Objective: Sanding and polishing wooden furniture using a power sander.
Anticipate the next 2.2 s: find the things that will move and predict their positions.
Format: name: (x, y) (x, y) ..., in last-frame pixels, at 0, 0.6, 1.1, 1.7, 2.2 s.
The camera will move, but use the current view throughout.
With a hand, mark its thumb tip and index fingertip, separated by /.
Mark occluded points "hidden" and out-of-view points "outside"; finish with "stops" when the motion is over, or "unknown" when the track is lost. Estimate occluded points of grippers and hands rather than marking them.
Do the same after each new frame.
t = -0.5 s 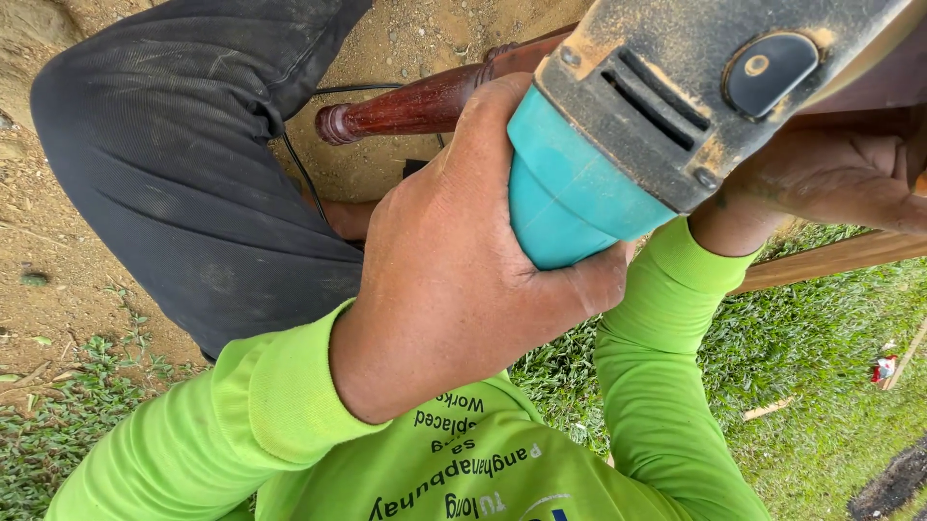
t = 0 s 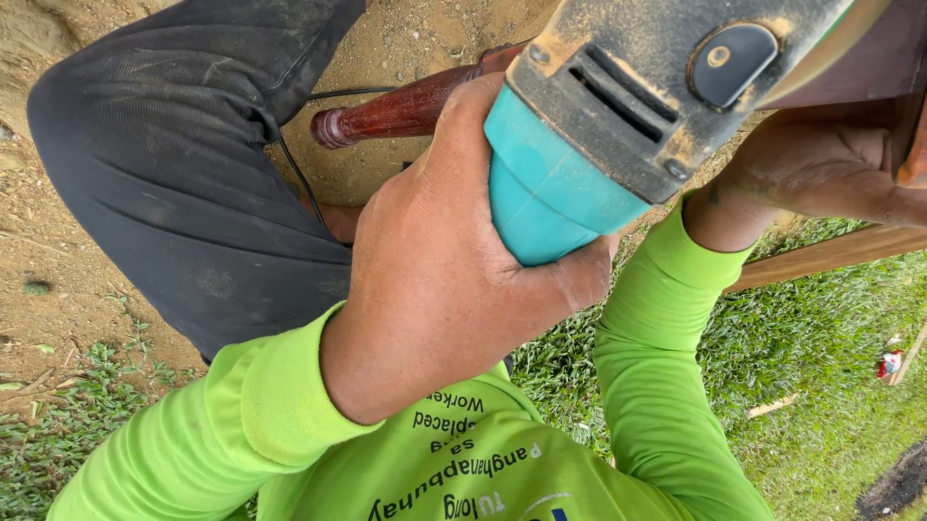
teal and grey power sander (angle grinder): (626, 110) (605, 102) (631, 132) (630, 137) (633, 155)
left hand: (607, 249)/(516, 61) (597, 240)/(513, 64) (614, 259)/(528, 83) (616, 264)/(532, 93) (618, 276)/(537, 96)
right hand: outside/(873, 161) outside/(925, 77) (921, 221)/outside outside outside

